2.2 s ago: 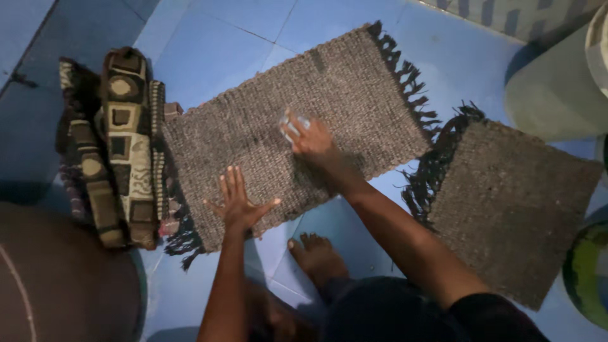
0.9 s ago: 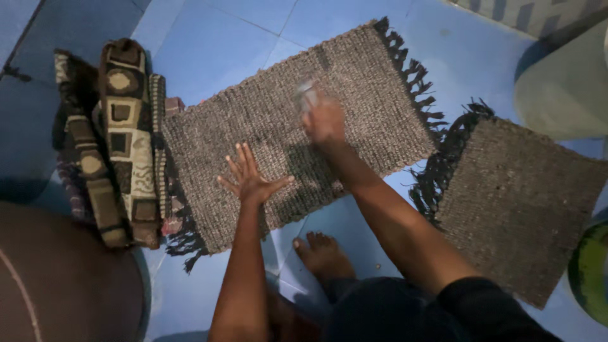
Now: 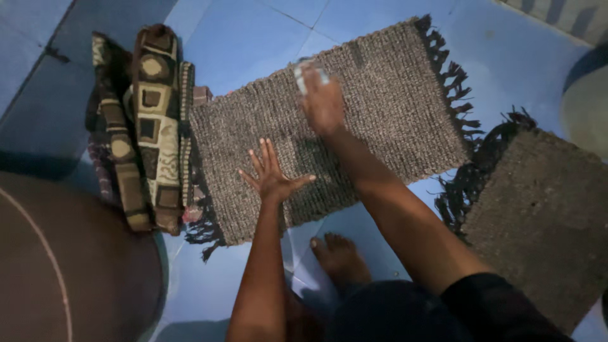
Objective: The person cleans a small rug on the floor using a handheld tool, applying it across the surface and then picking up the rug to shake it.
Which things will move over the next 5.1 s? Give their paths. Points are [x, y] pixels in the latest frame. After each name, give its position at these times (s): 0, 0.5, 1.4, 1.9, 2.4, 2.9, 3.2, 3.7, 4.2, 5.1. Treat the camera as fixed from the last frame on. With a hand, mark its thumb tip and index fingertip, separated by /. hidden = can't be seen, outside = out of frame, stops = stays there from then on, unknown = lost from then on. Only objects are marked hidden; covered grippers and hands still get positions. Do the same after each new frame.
brown woven rug with black fringe: [328, 131] [330, 129] [327, 133] [324, 135] [324, 138] [323, 143] [320, 144] [316, 142] [326, 136] [318, 131]
white oval scrub brush: [311, 79] [306, 75] [366, 66] [336, 95] [367, 109] [380, 122] [398, 123] [355, 163] [374, 171] [413, 146]
left hand: [316, 179]/[266, 138] [318, 179]/[266, 138] [317, 181]/[265, 142] [317, 178]/[266, 140] [318, 181]/[267, 141] [319, 182]/[269, 141] [322, 182]/[270, 143] [319, 181]/[268, 142] [316, 177]/[269, 142] [324, 184]/[272, 153]
right hand: [304, 82]/[317, 67] [313, 86]/[311, 58] [351, 90]/[361, 63] [341, 97]/[350, 91] [361, 131]/[358, 109] [366, 144]/[371, 116] [382, 142]/[403, 116] [357, 179]/[364, 159] [378, 191]/[376, 172] [399, 171]/[408, 142]

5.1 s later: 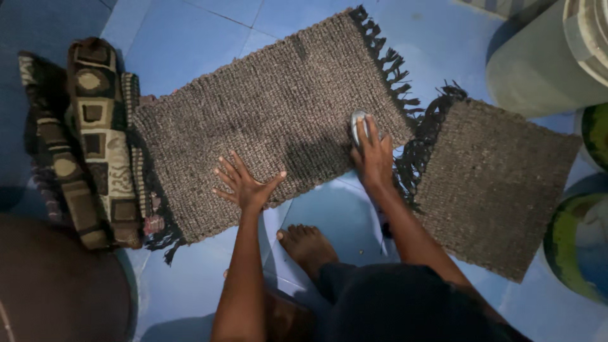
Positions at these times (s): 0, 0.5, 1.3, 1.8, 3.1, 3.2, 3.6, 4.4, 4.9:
white oval scrub brush: [363, 129] [356, 140] [324, 141] [361, 97] [310, 73] [300, 90] [321, 67] [326, 47] [357, 33]
left hand: [286, 178]/[231, 154] [285, 176]/[231, 151] [284, 178]/[231, 152] [281, 179]/[230, 151] [281, 180]/[231, 153] [280, 179]/[230, 153] [280, 180]/[230, 154] [260, 149]/[226, 129] [254, 145]/[220, 124]
right hand: [354, 155]/[357, 126] [358, 160]/[361, 130] [337, 145]/[334, 133] [350, 121]/[347, 106] [314, 91]/[306, 77] [309, 100]/[302, 85] [323, 90]/[320, 63] [321, 69]/[316, 40] [345, 53]/[352, 28]

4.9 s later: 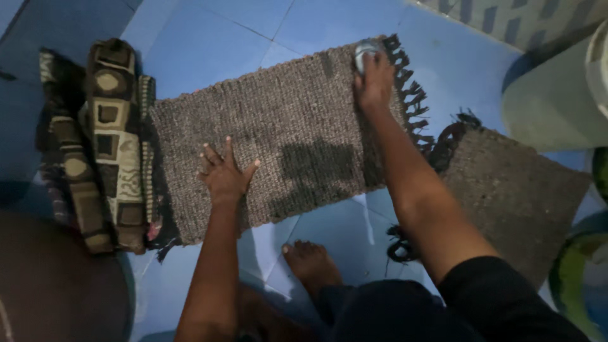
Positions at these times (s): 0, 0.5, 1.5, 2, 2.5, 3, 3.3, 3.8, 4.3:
brown woven rug with black fringe: [281, 143] [270, 146] [270, 148] [272, 146] [273, 144] [271, 145] [270, 147] [275, 141] [273, 143]
white oval scrub brush: [369, 59] [335, 79] [378, 73] [379, 88] [358, 113] [384, 108] [366, 122] [363, 91] [357, 104]
left hand: [259, 163]/[226, 139] [243, 170]/[198, 145] [243, 172]/[198, 147] [246, 171]/[200, 145] [244, 172]/[201, 145] [243, 174]/[200, 147] [242, 174]/[201, 148] [246, 167]/[208, 146] [240, 165]/[214, 146]
right hand: [355, 77]/[364, 53] [333, 102]/[333, 76] [366, 97]/[368, 73] [367, 109]/[375, 91] [362, 134]/[356, 113] [372, 136]/[369, 117] [366, 134]/[370, 130] [357, 114]/[359, 96] [362, 127]/[355, 107]

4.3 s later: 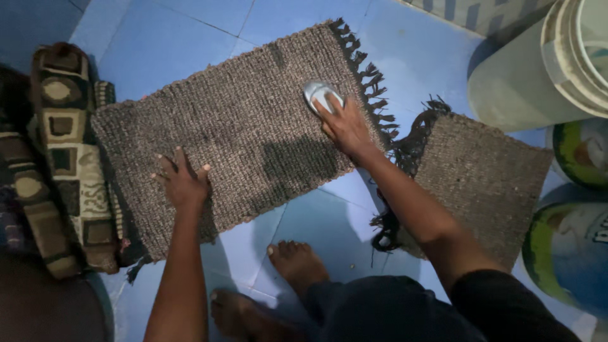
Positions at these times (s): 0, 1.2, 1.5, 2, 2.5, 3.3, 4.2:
brown woven rug with black fringe: [240, 143] [242, 137] [245, 142] [245, 148] [241, 129] [241, 138] [243, 139]
white oval scrub brush: [323, 99] [350, 117] [340, 132] [377, 118] [355, 117] [336, 129] [354, 135]
left hand: [209, 168]/[179, 150] [227, 177]/[199, 157] [240, 186]/[203, 163] [244, 191]/[205, 165] [235, 184]/[198, 162] stops
right hand: [331, 121]/[321, 101] [347, 144]/[340, 122] [344, 153]/[335, 137] [362, 143]/[362, 119] [342, 143]/[340, 121] [341, 154]/[332, 134] [350, 160]/[343, 139]

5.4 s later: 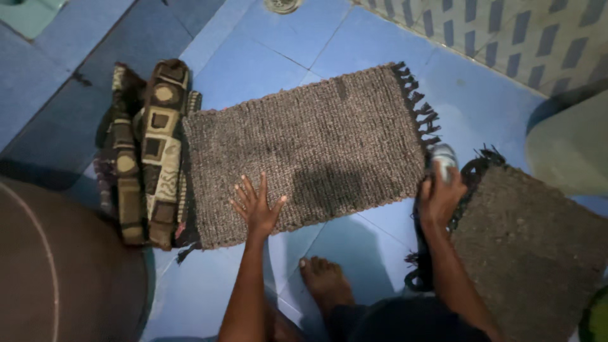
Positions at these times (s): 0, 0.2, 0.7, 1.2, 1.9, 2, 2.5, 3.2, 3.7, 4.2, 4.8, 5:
brown woven rug with black fringe: [306, 155] [305, 157] [303, 163] [314, 155] [313, 155] [314, 156] [313, 156] [329, 140] [339, 146] [341, 147] [336, 145] [336, 141]
white oval scrub brush: [443, 163] [396, 173] [416, 170] [460, 165] [513, 195] [515, 201] [513, 210] stops
left hand: [287, 201]/[263, 176] [285, 201]/[261, 177] [280, 209]/[262, 187] [275, 220]/[258, 201] [235, 227]/[207, 227] [228, 229]/[196, 235] [227, 215]/[208, 224] [354, 165]/[353, 156] [296, 195]/[281, 177] [295, 211]/[280, 189] [284, 205]/[278, 175] [284, 202]/[281, 172]
right hand: [425, 184]/[429, 164] [401, 194]/[399, 173] [401, 190]/[407, 169] [439, 176]/[446, 156] [490, 199]/[509, 181] [487, 203]/[511, 184] [416, 177]/[446, 163] [385, 192]/[398, 177] [392, 198]/[405, 180] [397, 188]/[397, 181] [372, 158]/[401, 147] [377, 156]/[399, 146]

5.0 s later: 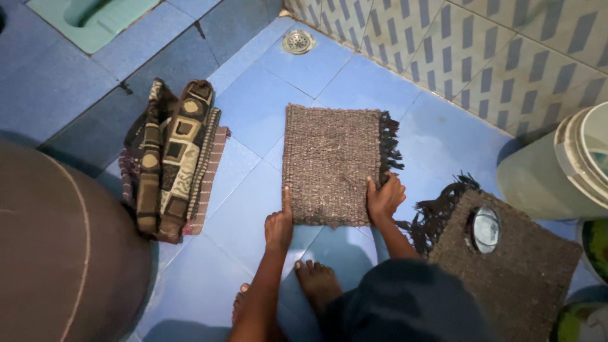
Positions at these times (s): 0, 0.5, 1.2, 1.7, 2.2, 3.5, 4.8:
white oval scrub brush: [485, 230] [485, 230] [485, 230] [485, 230] [485, 230] [488, 234] [296, 181]
left hand: [282, 217]/[282, 189] [283, 219]/[287, 190] [284, 219]/[287, 191] [283, 220]/[286, 194] [285, 225]/[287, 198] [309, 213]/[295, 190] [298, 214]/[290, 194]
right hand: [368, 181]/[387, 173] [360, 175]/[380, 164] [374, 154]/[381, 146] [338, 187]/[347, 165] [341, 188]/[352, 166] [462, 218]/[494, 205] [289, 190]/[292, 162]

